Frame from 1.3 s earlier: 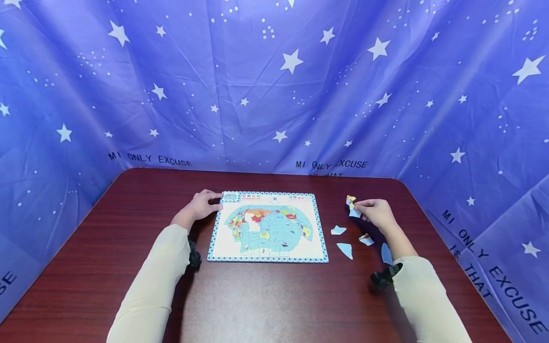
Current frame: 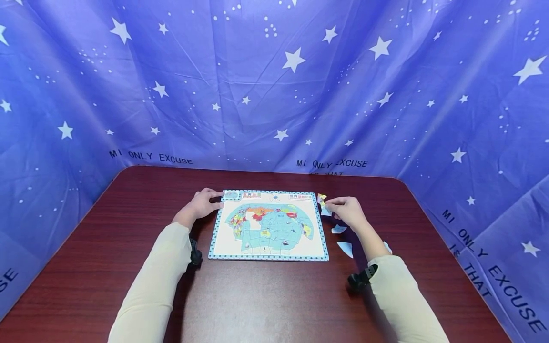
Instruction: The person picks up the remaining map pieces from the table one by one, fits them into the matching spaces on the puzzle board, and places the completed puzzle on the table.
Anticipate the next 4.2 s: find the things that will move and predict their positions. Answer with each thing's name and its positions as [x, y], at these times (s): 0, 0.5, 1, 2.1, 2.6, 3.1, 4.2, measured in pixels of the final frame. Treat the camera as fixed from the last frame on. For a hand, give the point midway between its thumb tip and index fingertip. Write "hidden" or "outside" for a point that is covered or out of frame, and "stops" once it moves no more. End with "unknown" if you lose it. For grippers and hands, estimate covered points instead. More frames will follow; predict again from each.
blue and yellow map piece: [323, 205] [318, 206] [308, 206] [288, 207] [278, 209] [269, 212] [254, 219]
right hand: [330, 205] [324, 206] [314, 206] [294, 209] [284, 211] [274, 212] [256, 218]

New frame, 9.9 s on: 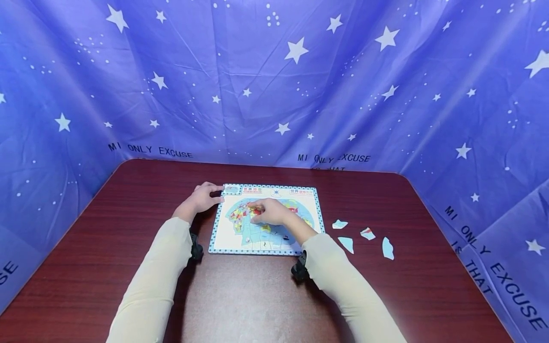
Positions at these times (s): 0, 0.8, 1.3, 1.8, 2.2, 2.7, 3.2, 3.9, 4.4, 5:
right hand: [251, 213] [250, 213] [252, 214] [252, 214] [256, 215] [269, 214] [291, 210] [322, 212] [338, 217] [357, 222]

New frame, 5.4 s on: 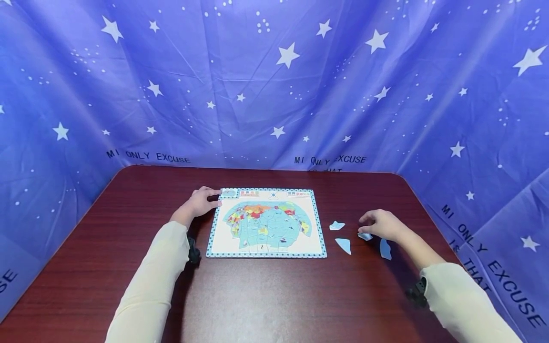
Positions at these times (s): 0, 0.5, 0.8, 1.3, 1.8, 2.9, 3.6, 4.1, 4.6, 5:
blue map piece with red stripe: [365, 235] [364, 234] [364, 233] [363, 233] [363, 233] [358, 230] [347, 230] [338, 230] [330, 230] [324, 229]
right hand: [364, 229] [372, 236] [370, 238] [369, 238] [368, 238] [364, 232] [352, 231] [343, 232] [335, 232] [329, 231]

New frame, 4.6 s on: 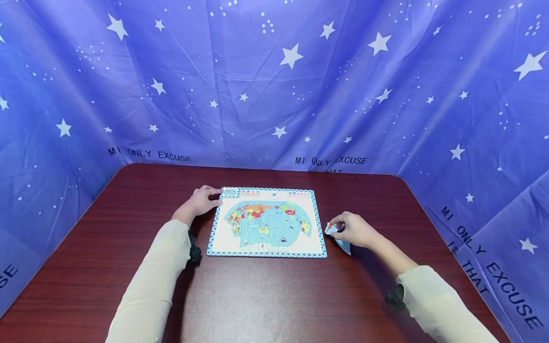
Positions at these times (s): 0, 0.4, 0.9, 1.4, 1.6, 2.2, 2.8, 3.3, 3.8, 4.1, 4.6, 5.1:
blue map piece with red stripe: [331, 230] [325, 229] [318, 231] [315, 232] [312, 233] [307, 236] stops
right hand: [335, 232] [329, 231] [322, 233] [317, 234] [316, 235] [310, 238] [307, 241] stops

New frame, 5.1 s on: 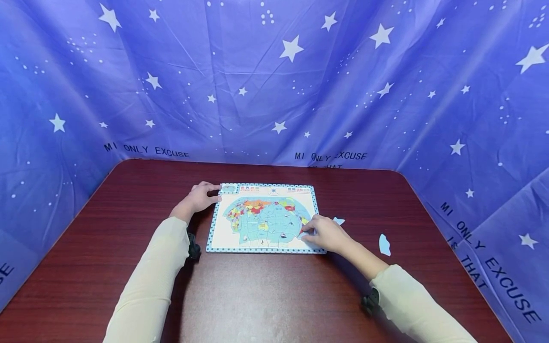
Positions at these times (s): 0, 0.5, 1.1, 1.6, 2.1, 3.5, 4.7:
small light blue map piece: [339, 221] [339, 221] [339, 221] [339, 221] [337, 222] [337, 223] [318, 230]
right hand: [306, 238] [307, 238] [323, 226] [340, 220] [345, 222] [342, 225] [323, 233]

